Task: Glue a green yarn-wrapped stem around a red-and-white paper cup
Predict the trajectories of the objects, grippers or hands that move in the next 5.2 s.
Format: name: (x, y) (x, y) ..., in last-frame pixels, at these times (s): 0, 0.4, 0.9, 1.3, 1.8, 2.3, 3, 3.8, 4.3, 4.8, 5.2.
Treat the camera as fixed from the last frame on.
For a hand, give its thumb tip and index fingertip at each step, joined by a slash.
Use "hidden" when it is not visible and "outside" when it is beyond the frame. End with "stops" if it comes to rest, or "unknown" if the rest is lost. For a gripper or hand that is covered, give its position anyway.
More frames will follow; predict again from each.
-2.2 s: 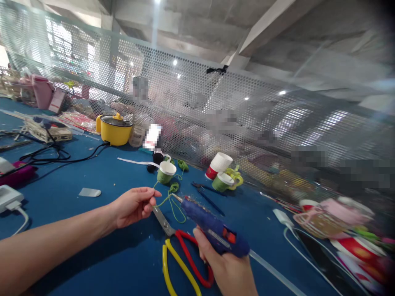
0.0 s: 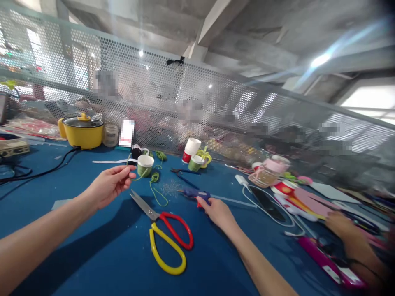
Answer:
blue hot glue gun: (197, 196) (203, 202) stops
green yarn-wrapped paper cup: (145, 166) (145, 166) (145, 166) (145, 166) (145, 166) (145, 166) (146, 164) (153, 193) (156, 210) stops
short green yarn stem: (128, 163) (139, 156) (150, 150) (150, 149) (150, 151) (148, 152) (149, 154) (154, 180) (158, 206) (158, 210) (160, 213)
left hand: (130, 171)/(136, 168) (145, 166)/(143, 173) (145, 148)/(146, 149) (145, 149)/(145, 150) (144, 152)/(144, 154) (143, 153)/(142, 154) (140, 166)/(144, 160) (150, 199)/(148, 191) (154, 225)/(153, 214) (153, 228)/(154, 214) (153, 224)/(152, 219)
right hand: (197, 197)/(206, 210) (174, 161)/(173, 166) (154, 151)/(155, 153) (154, 150)/(154, 152) (154, 153)/(153, 156) (153, 155)/(153, 157) (153, 156)/(152, 157) (159, 175)/(159, 176) (163, 204)/(161, 200) (164, 202)/(160, 202) (167, 198)/(163, 199)

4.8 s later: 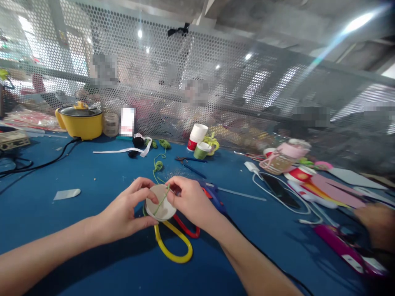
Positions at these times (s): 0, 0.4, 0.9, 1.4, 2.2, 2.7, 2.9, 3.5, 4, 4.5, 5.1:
green yarn-wrapped paper cup: (160, 202) (162, 201) (163, 202) (162, 201) (161, 200) (159, 199) (160, 200) (160, 201) (161, 201) (149, 185) (157, 198)
short green yarn stem: (162, 201) (164, 204) (165, 205) (164, 203) (164, 203) (163, 201) (164, 203) (166, 206) (167, 205) (148, 165) (160, 195)
left hand: (157, 219)/(158, 205) (157, 216)/(155, 210) (157, 216)/(155, 215) (156, 215)/(154, 215) (155, 213)/(153, 212) (153, 211)/(151, 211) (153, 212)/(152, 212) (149, 209)/(154, 211) (148, 209)/(152, 215) (149, 195)/(143, 194) (152, 212)/(149, 209)
right hand: (168, 192)/(164, 192) (172, 188)/(167, 189) (173, 187)/(168, 188) (172, 188)/(166, 190) (169, 187)/(164, 189) (168, 189)/(164, 187) (169, 187)/(164, 189) (172, 186)/(166, 189) (173, 186)/(166, 189) (166, 177)/(167, 165) (163, 186)/(163, 191)

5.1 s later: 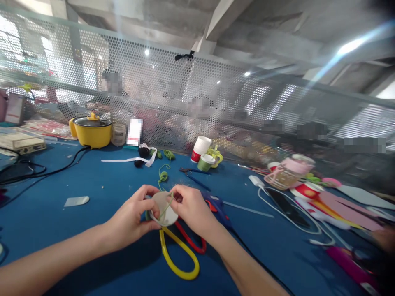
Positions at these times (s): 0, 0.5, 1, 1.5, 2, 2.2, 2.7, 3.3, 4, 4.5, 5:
green yarn-wrapped paper cup: (164, 209) (164, 209) (164, 210) (164, 210) (165, 212) (165, 211) (165, 212) (161, 205) (167, 201) (167, 191) (167, 199)
short green yarn stem: (167, 206) (166, 208) (166, 208) (165, 207) (166, 207) (167, 207) (165, 208) (162, 196) (174, 191) (173, 185) (170, 196)
left hand: (159, 223)/(157, 220) (159, 223)/(157, 219) (160, 223)/(157, 221) (160, 224)/(157, 220) (161, 226)/(158, 223) (161, 226)/(158, 225) (160, 225)/(158, 224) (159, 215)/(154, 206) (149, 181)/(143, 193) (172, 213)/(169, 175) (171, 223)/(168, 179)
right hand: (170, 197)/(170, 202) (170, 198)/(170, 202) (172, 197)/(172, 203) (171, 199)/(171, 204) (173, 200)/(173, 206) (174, 200)/(173, 206) (171, 200)/(172, 205) (170, 195)/(169, 196) (180, 189)/(178, 192) (176, 183)/(175, 183) (172, 187)/(173, 191)

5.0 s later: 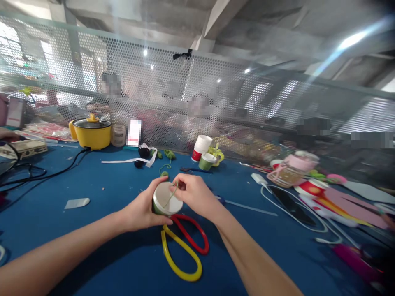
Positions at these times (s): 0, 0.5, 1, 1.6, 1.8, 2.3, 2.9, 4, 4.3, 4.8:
green yarn-wrapped paper cup: (167, 199) (171, 199) (172, 199) (172, 200) (169, 202) (162, 192) (162, 192) (167, 175) (190, 157) (191, 157)
short green yarn stem: (171, 196) (175, 196) (175, 198) (175, 198) (176, 197) (171, 183) (171, 183) (177, 160) (187, 153) (196, 147)
left hand: (172, 223)/(169, 178) (168, 213)/(169, 206) (168, 212)/(164, 213) (170, 215)/(171, 200) (171, 222)/(170, 179) (172, 212)/(161, 179) (173, 210)/(161, 180) (161, 188)/(155, 172) (156, 182)/(150, 172) (151, 177)/(147, 170)
right hand: (173, 187)/(173, 190) (180, 186)/(179, 191) (181, 186)/(180, 192) (178, 186)/(178, 192) (174, 188)/(175, 192) (181, 190)/(179, 195) (167, 204)/(168, 201) (180, 177)/(176, 177) (193, 157)/(194, 156) (194, 157)/(196, 155)

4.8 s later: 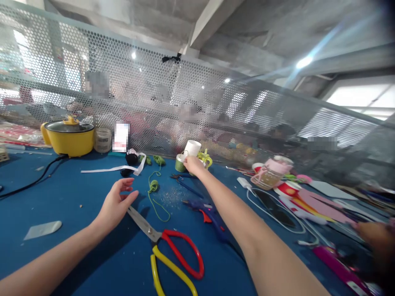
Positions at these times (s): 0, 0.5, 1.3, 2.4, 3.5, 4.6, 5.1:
small green yarn ball with loose strand: (154, 186) (154, 186) (148, 164) (178, 189) (152, 175) (143, 171) (140, 173)
red-and-white paper cup: (193, 148) (193, 148) (193, 148) (193, 148) hidden hidden (198, 133)
left hand: (138, 189)/(134, 181) (132, 188)/(133, 182) (149, 167)/(149, 165) (165, 129)/(168, 139) (71, 192)/(53, 203) (145, 177)/(140, 186) (142, 185)/(142, 183)
right hand: (184, 163)/(185, 160) (157, 205)/(159, 206) (218, 148)/(218, 145) (174, 127)/(169, 121) (183, 147)/(181, 149) unknown

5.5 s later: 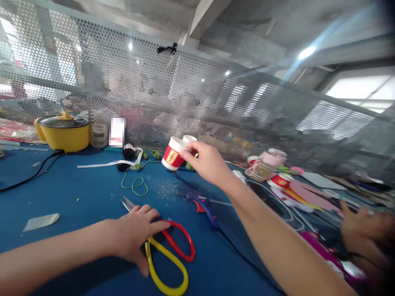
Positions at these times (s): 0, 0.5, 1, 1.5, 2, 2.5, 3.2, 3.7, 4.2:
red-and-white paper cup: (175, 154) (148, 204) (136, 197) (120, 203) (130, 206) (144, 203) (145, 208) (149, 213) (153, 185)
scissors with red and yellow handles: (151, 232) (152, 262) (151, 261) (186, 261) (206, 261) stops
left hand: (147, 277)/(172, 224) (152, 268)/(161, 244) (135, 204)/(136, 203) (125, 200)/(116, 205) (127, 207)/(123, 214) (142, 207)/(139, 210) (143, 176)/(137, 179) (135, 206)/(145, 178) (156, 192)/(148, 174)
right hand: (182, 152)/(187, 158) (152, 207)/(157, 210) (149, 284)/(152, 253) (204, 284)/(186, 254) (149, 188)/(153, 194) (152, 167)/(151, 167) (145, 168)/(150, 174) (153, 206)/(154, 210) (162, 184)/(160, 174)

